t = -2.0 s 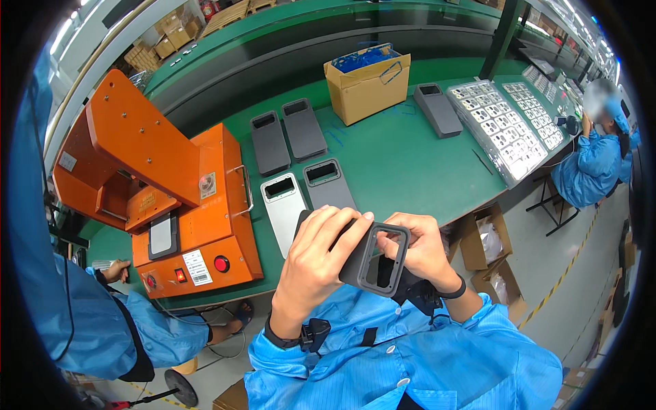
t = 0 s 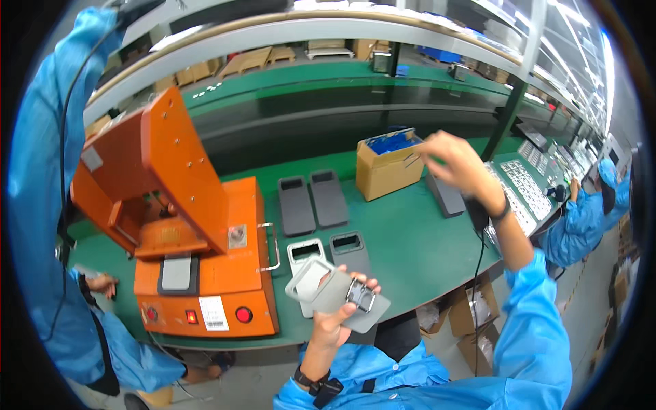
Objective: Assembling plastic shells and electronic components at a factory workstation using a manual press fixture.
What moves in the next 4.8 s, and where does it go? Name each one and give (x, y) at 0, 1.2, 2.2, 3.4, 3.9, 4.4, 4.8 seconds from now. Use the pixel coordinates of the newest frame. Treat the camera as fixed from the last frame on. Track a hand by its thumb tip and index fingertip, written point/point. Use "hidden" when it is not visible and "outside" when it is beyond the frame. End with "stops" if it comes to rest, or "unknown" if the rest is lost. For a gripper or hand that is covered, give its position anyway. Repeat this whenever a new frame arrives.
dark phone case with pale lining: (338, 295) (359, 306) (376, 303) (384, 313) stops
metal camera lens plate: (360, 295) (383, 303) (384, 289) (392, 300) (390, 298) (389, 303) (390, 305)
left hand: (353, 305)/(342, 263) (377, 312)/(374, 282) (392, 311)/(362, 272) (398, 325)/(367, 286) (399, 325)/(367, 287) (396, 329)/(367, 291) (398, 332)/(369, 296)
right hand: (428, 161)/(419, 152) (394, 307)/(392, 281) (403, 309)/(382, 283) (407, 320)/(382, 294) (403, 318)/(382, 291) (401, 323)/(381, 296) (402, 323)/(383, 299)

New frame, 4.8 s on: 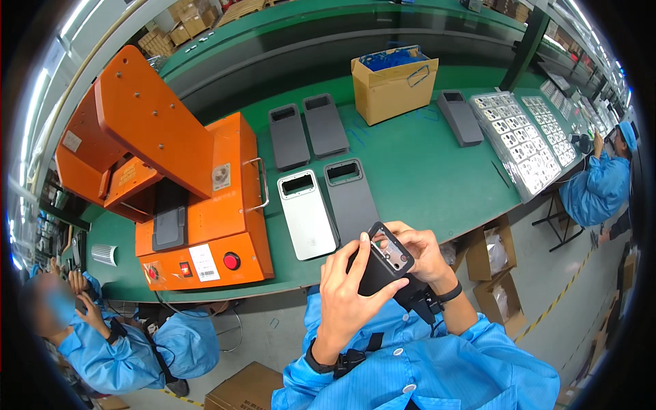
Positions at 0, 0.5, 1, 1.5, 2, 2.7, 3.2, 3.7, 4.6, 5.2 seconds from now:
dark phone case with pale lining: (381, 263) (382, 263) (375, 269) (367, 297) (320, 297) (169, 211) (168, 209) (166, 216) (165, 225) (165, 225)
metal camera lens plate: (391, 249) (383, 245) (378, 243) (377, 263) (342, 251) (176, 185) (177, 185) (177, 182) (176, 180) hidden
left hand: (400, 282)/(365, 238) (398, 273)/(359, 237) (367, 249)/(369, 252) (365, 255)/(367, 265) (310, 308)/(327, 281) (184, 214)/(166, 216) (183, 213)/(170, 217) (195, 228)/(178, 227) (189, 282)/(157, 273) (227, 328)/(238, 328)
right hand: (403, 273)/(382, 242) (400, 256)/(382, 241) (393, 227)/(392, 240) (384, 251)/(399, 262) (378, 237)/(372, 257) (379, 278)/(374, 280) (345, 297)/(340, 293) (297, 298)/(290, 290) (273, 274)/(245, 253) (389, 264)/(381, 244)

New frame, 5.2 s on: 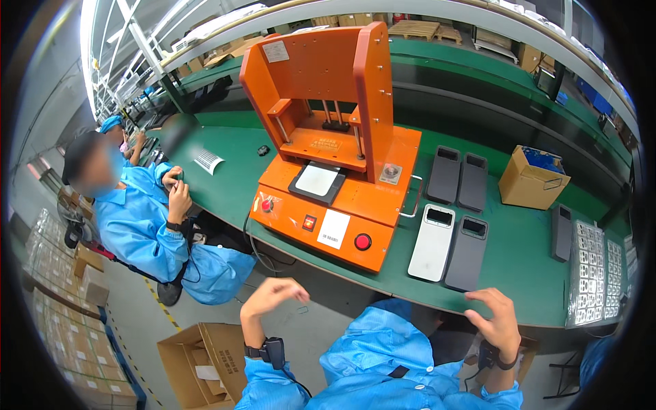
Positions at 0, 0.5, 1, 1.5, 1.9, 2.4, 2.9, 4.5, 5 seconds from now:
left hand: (298, 290)/(304, 296) (403, 347)/(395, 347) (392, 345)/(393, 343) (389, 305)/(389, 302) (398, 296)/(399, 289) (379, 312)/(371, 301) (421, 305)/(425, 302) (330, 227)/(165, 172) (453, 120)/(344, 60)
right hand: (466, 314)/(471, 297) (490, 328)/(494, 318) (509, 297)/(507, 297) (508, 315)/(508, 312) (511, 300)/(511, 298) (568, 253)/(572, 252) (525, 266)/(529, 257) unknown

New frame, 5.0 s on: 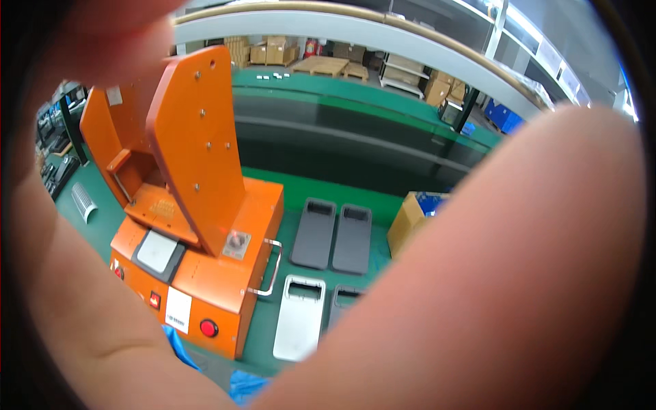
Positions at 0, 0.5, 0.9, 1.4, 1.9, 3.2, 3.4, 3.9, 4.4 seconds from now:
clear tray stack of lens plates: (517, 306) (517, 306) (517, 306) (517, 306) (517, 306) (517, 306) (517, 306) (500, 305) (500, 307)
left hand: (175, 252)/(53, 150) (165, 142)/(47, 75) (191, 191)/(32, 122) unknown

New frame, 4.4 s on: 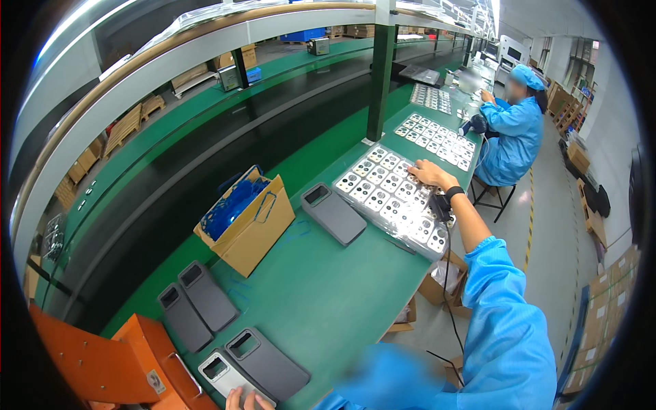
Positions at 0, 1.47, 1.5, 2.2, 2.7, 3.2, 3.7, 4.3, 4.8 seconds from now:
stack of dark gray phone cases: (333, 213) (336, 210) (338, 211) (342, 231) (338, 267) (309, 289) (292, 303) stops
cardboard box of blue film scraps: (246, 222) (246, 222) (246, 222) (246, 222) (246, 222) (246, 222) (246, 222) (248, 229) (234, 244)
left hand: (256, 396)/(251, 391) (263, 393)/(254, 389) (264, 392)/(255, 388) (262, 394)/(254, 391) (272, 392)/(262, 387) (268, 394)/(261, 390) stops
right hand: (408, 168)/(416, 166) (326, 194)/(317, 187) (327, 195)/(318, 188) (331, 210)/(327, 203) (326, 241)/(324, 234) (297, 260)/(295, 253) (280, 275)/(275, 264) (267, 226)/(264, 215) (250, 251)/(246, 235)

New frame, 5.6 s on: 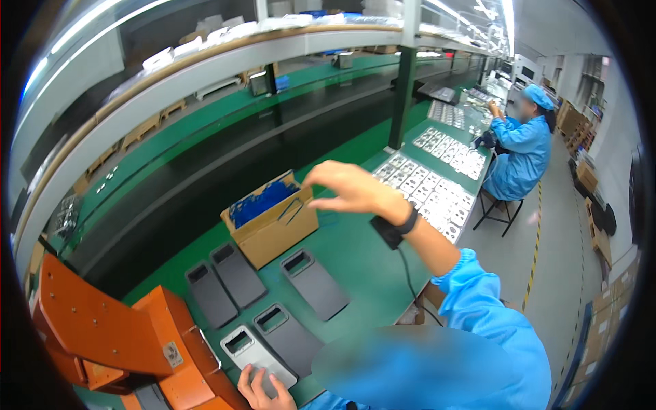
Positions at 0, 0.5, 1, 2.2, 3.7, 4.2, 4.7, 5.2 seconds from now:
dark gray phone case: (290, 338) (290, 338) (290, 338) (317, 324) (324, 341) (343, 349) (300, 344) (291, 345)
metal camera lens plate with blue film: hidden hidden hidden hidden (427, 228) (417, 225) (395, 287) (372, 308)
left hand: (270, 375)/(262, 370) (280, 378)/(270, 373) (283, 375)/(275, 370) (320, 324)/(326, 317) (325, 340)/(337, 334) (343, 347)/(337, 338) (295, 349)/(286, 340) (289, 353)/(268, 345)
right hand: (314, 206)/(311, 186) (346, 315)/(304, 274) (345, 327)/(303, 284) (389, 309)/(377, 285) (419, 235)/(431, 224) (425, 221)/(427, 214) (400, 281)/(398, 270) (379, 303)/(374, 293)

